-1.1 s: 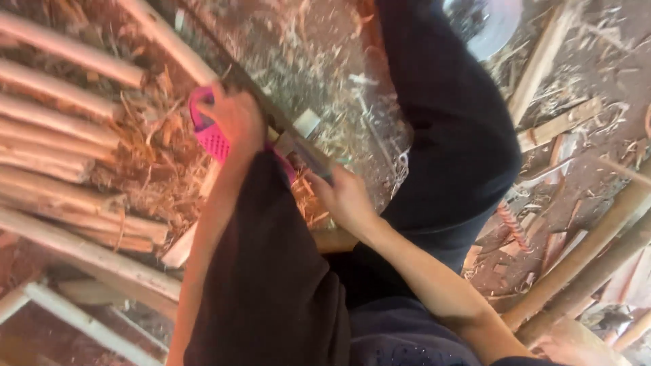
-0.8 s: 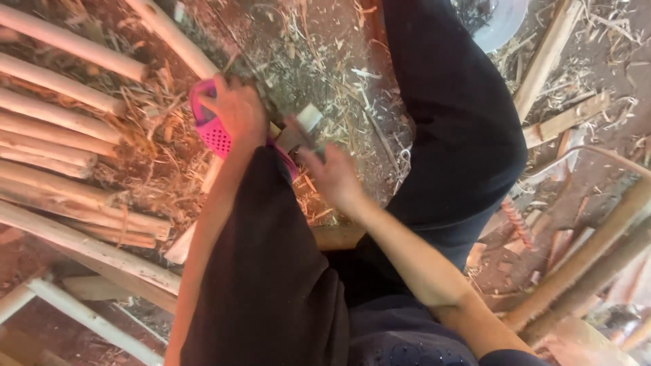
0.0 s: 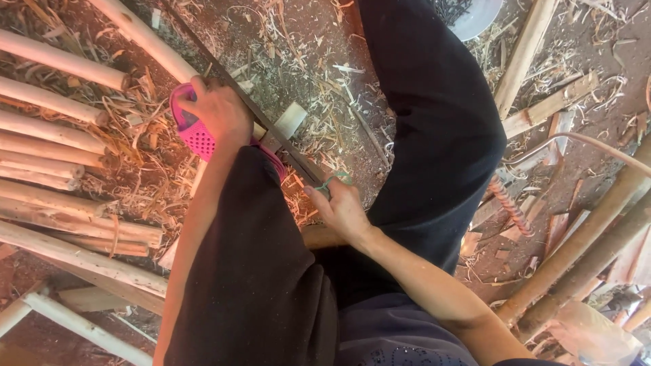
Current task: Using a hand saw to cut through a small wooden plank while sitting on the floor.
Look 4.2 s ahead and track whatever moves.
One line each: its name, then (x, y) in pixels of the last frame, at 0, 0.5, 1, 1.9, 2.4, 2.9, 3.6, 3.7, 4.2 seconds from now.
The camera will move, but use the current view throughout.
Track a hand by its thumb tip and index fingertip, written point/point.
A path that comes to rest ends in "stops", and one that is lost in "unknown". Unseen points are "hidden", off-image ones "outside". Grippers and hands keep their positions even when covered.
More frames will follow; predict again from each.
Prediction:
hand saw with long dark blade: (247, 103) (241, 93) (246, 107) (248, 107) (255, 110) (246, 100) (235, 88) (224, 76) (237, 96)
left hand: (223, 98)/(230, 96) (222, 96)/(229, 94) (221, 99)/(228, 97) (221, 100)/(225, 99) (237, 107)/(223, 98) (233, 103)/(222, 98) (224, 91)/(227, 91) (221, 93)/(229, 93) (226, 100)/(222, 95)
right hand: (304, 189)/(322, 199) (305, 173)/(314, 185) (314, 199)/(332, 198) (314, 191)/(329, 197) (318, 190)/(330, 197) (311, 182)/(322, 189) (290, 161)/(305, 176) (282, 153)/(298, 168) (294, 177)/(312, 186)

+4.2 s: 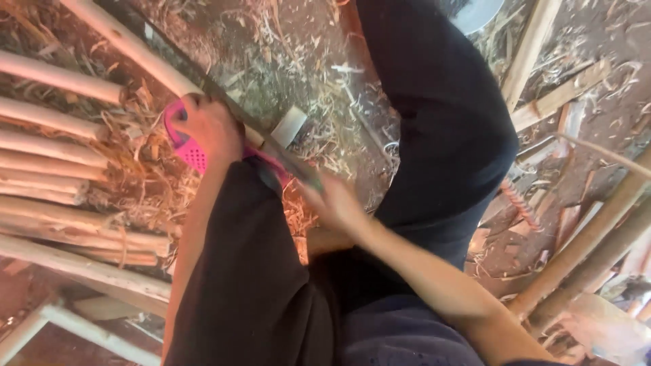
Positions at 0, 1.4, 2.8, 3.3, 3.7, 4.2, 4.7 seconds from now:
hand saw with long dark blade: (232, 106) (239, 104) (213, 92) (221, 93) (199, 73) (202, 75) (212, 89)
left hand: (223, 108)/(218, 102) (223, 98)/(221, 91) (204, 100)/(213, 94) (207, 97)/(214, 93) (212, 94)/(215, 88) (213, 96)/(217, 93) (214, 102)/(219, 100)
right hand: (293, 185)/(311, 193) (293, 183)/(306, 187) (289, 175)/(306, 180) (287, 175)/(301, 182) (262, 155)/(284, 166) (264, 154)/(283, 162) (285, 174)/(300, 180)

